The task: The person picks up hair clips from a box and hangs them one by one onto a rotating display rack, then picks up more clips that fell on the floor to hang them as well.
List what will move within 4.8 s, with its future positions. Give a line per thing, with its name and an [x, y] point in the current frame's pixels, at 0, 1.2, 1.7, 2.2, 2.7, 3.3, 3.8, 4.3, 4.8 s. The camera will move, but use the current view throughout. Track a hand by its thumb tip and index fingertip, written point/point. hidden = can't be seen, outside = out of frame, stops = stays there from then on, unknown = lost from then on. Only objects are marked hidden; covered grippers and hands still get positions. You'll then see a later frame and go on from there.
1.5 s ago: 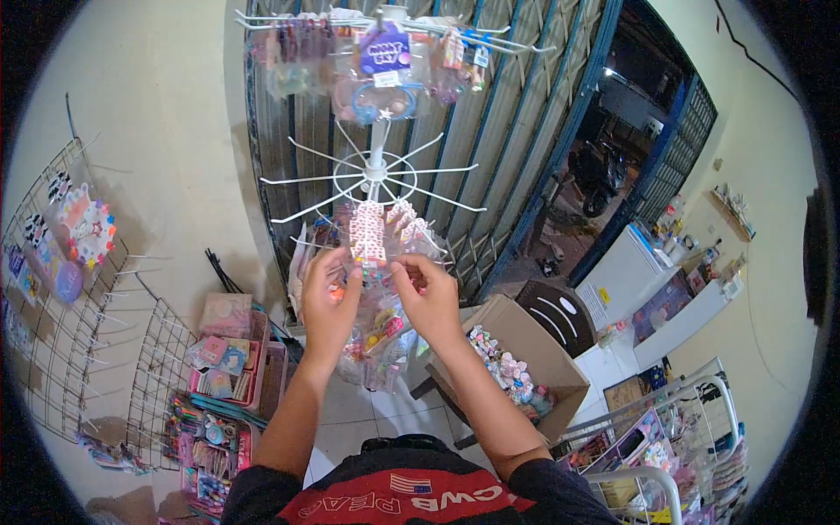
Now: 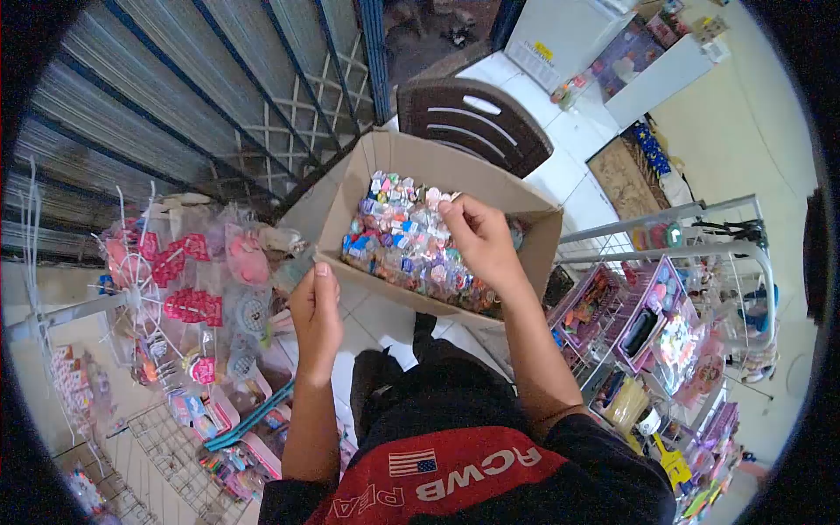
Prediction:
hair clip packet with blue header (yellow clips): hidden hidden hidden hidden [383, 225] [362, 222] stops
left hand: [322, 265]/[330, 295] [333, 218]/[357, 224] [318, 222]/[349, 217] [322, 222]/[351, 218] [331, 217]/[353, 218] [360, 223]/[352, 215] [357, 220]/[348, 210] [356, 219]/[348, 211] [356, 219]/[352, 215]
right hand: [441, 210]/[450, 231] [383, 243]/[389, 247] [360, 251]/[365, 245] [359, 245]/[360, 241] [389, 212]/[387, 216] [365, 206]/[366, 215] [357, 250]/[358, 241] [378, 218]/[374, 214] [374, 212]/[371, 211]

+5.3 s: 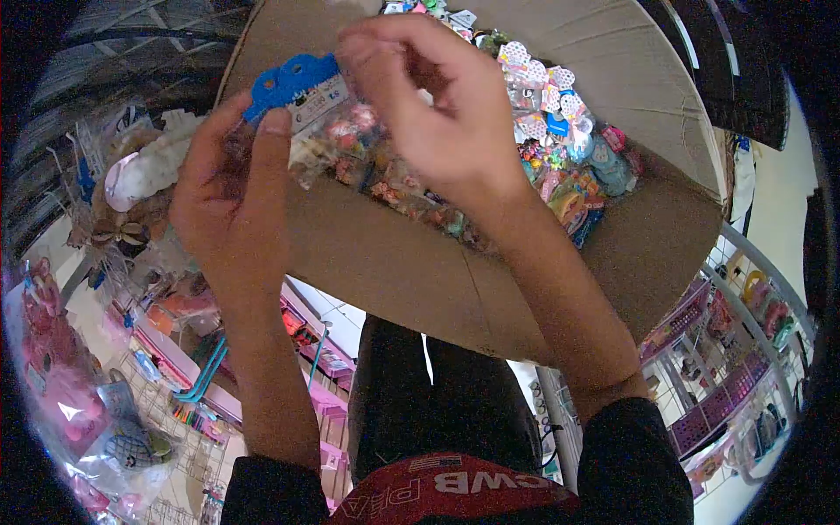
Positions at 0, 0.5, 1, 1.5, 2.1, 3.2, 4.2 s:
hair clip packet with blue header (yellow clips): [282, 121] [277, 118] [283, 115] [248, 256] hidden hidden hidden
hair clip packet with blue header (pink clips): [325, 113] [323, 103] [320, 103] [314, 233] hidden hidden hidden
hair clip packet with blue header (green clips): hidden hidden [413, 146] [370, 361] hidden hidden hidden
left hand: [278, 119]/[258, 98] [268, 121]/[249, 102] [268, 124]/[258, 105] [228, 280]/[222, 190] unknown
right hand: [360, 59]/[356, 56] [365, 118]/[370, 90] [421, 135]/[431, 118] [414, 400]/[414, 313] unknown

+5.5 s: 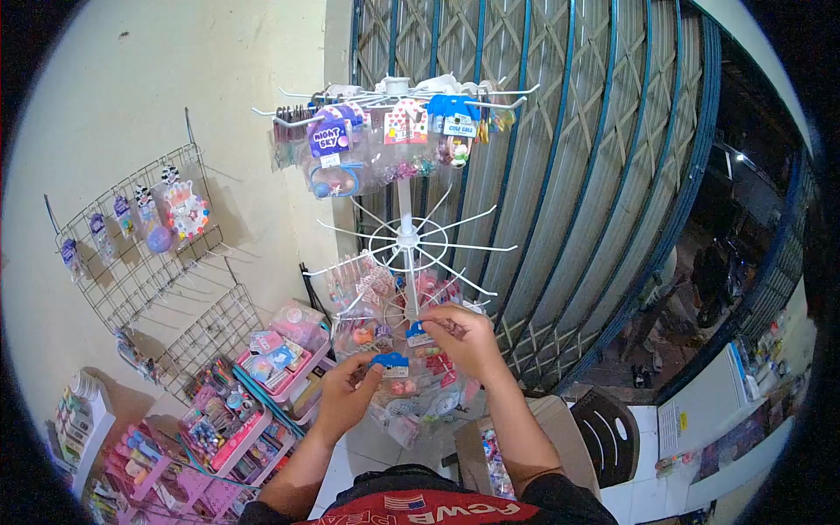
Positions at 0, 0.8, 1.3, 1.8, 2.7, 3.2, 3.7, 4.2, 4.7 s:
hair clip packet with blue header (yellow clips): [386, 370] [385, 365] [390, 362] [400, 357] [370, 360] [366, 359] [374, 365] [399, 354] [415, 346]
hair clip packet with blue header (pink clips): [398, 374] [398, 371] [403, 368] [415, 365] [412, 347] hidden hidden hidden hidden
hair clip packet with blue header (green clips): [420, 337] [406, 290] stops
left hand: [379, 369]/[383, 361] [379, 365]/[381, 357] [385, 362]/[387, 353] [399, 359]/[400, 350] [366, 357]/[366, 349] [363, 357]/[362, 350] [368, 359]/[368, 356] [395, 347]/[397, 338] [409, 339]/[409, 333]
right hand: [427, 327]/[422, 318] [417, 278]/[416, 270] [445, 315]/[446, 302] [433, 355]/[435, 341] [418, 335]/[415, 322] [426, 339]/[420, 324] [423, 355]/[421, 343] [418, 354]/[419, 344] [432, 342]/[433, 336]

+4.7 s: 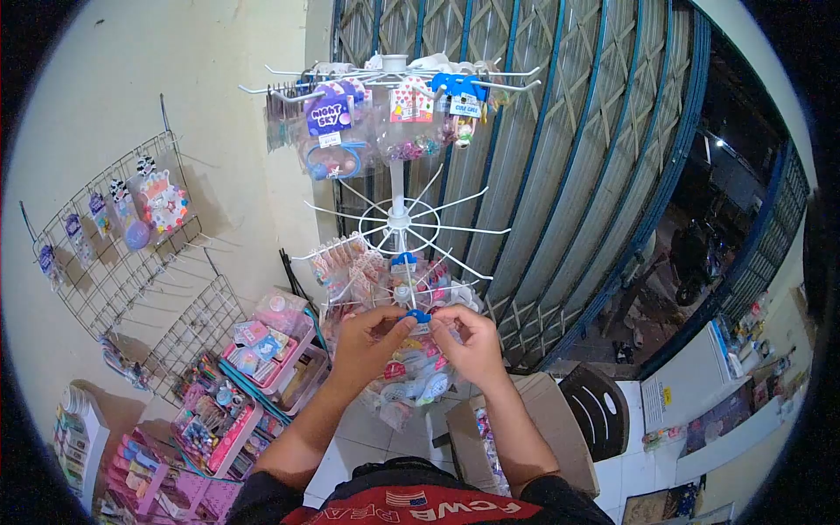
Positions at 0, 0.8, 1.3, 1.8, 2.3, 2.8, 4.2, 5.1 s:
hair clip packet with blue header (yellow clips): [417, 331] [416, 320] [406, 274] [409, 274] [409, 274] [409, 274] [409, 274] hidden
left hand: [410, 324]/[408, 318] [411, 315]/[410, 308] [401, 287]/[402, 288] [398, 314]/[399, 317] [391, 363]/[394, 351] [368, 391]/[375, 375] [349, 482]/[355, 470] [320, 483]/[326, 478]
right hand: [432, 326]/[433, 319] [432, 313]/[430, 310] [421, 276]/[421, 276] [435, 295]/[436, 291] [453, 349]/[454, 341] [447, 398]/[451, 388] [428, 503]/[431, 494] [369, 509]/[372, 503]

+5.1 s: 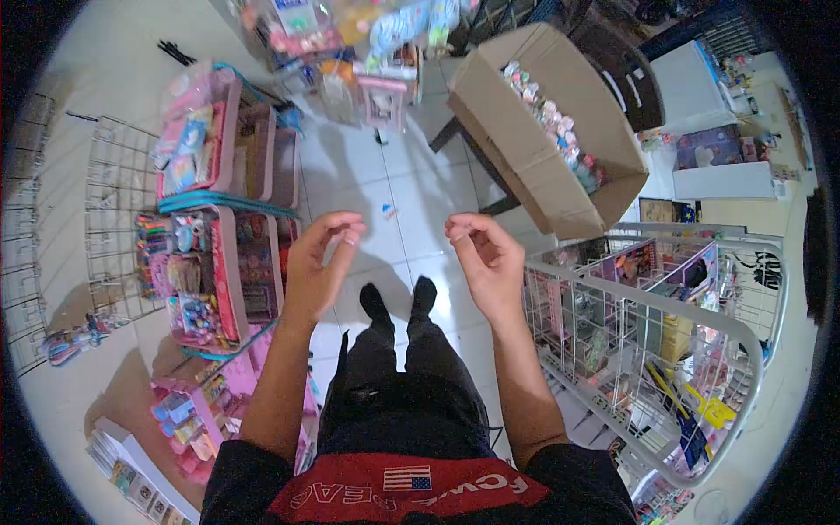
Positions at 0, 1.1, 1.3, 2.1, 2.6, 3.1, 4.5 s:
hair clip packet with blue header (pink clips): [388, 211] [388, 211] [388, 211] [388, 209] [391, 209] [389, 193] [466, 176]
left hand: [353, 235]/[358, 219] [388, 188]/[389, 181] [381, 188]/[382, 181] [370, 192]/[371, 186] [370, 198]/[370, 191] [367, 197]/[368, 190] [409, 185]/[401, 161]
right hand: [454, 232]/[453, 218] [413, 185]/[412, 180] [402, 182]/[401, 177] [389, 208]/[392, 203] [392, 212]/[392, 204] [387, 196]/[390, 193] [482, 184]/[477, 171]

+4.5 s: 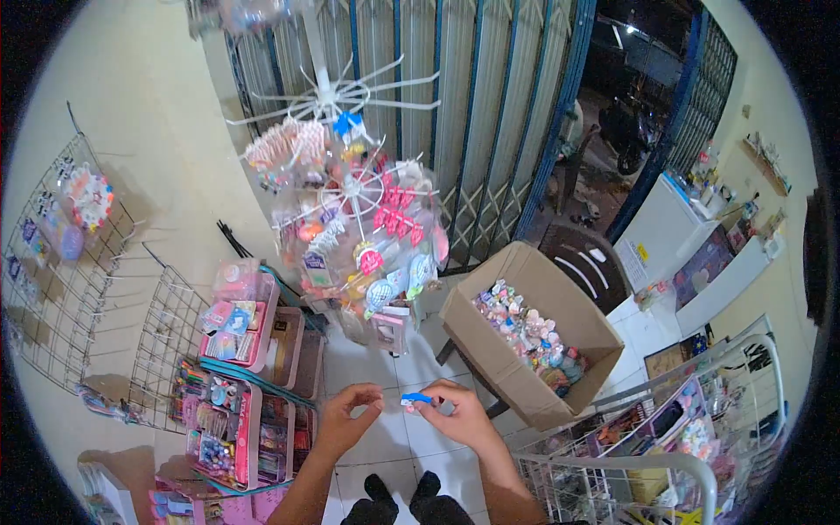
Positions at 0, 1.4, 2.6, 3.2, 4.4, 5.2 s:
hair clip packet with blue header (pink clips): [415, 402] [374, 238] [378, 174] [361, 152] [354, 138] [354, 138]
left hand: [380, 405]/[376, 391] [349, 242]/[356, 236] [359, 183]/[360, 180] [348, 166]/[350, 165] [469, 237]/[474, 237] [517, 257]/[517, 256]
right hand: [419, 407]/[415, 400] [389, 227]/[387, 217] [389, 152]/[384, 148] [370, 136]/[367, 132] [528, 239]/[526, 236] [573, 270]/[569, 270]

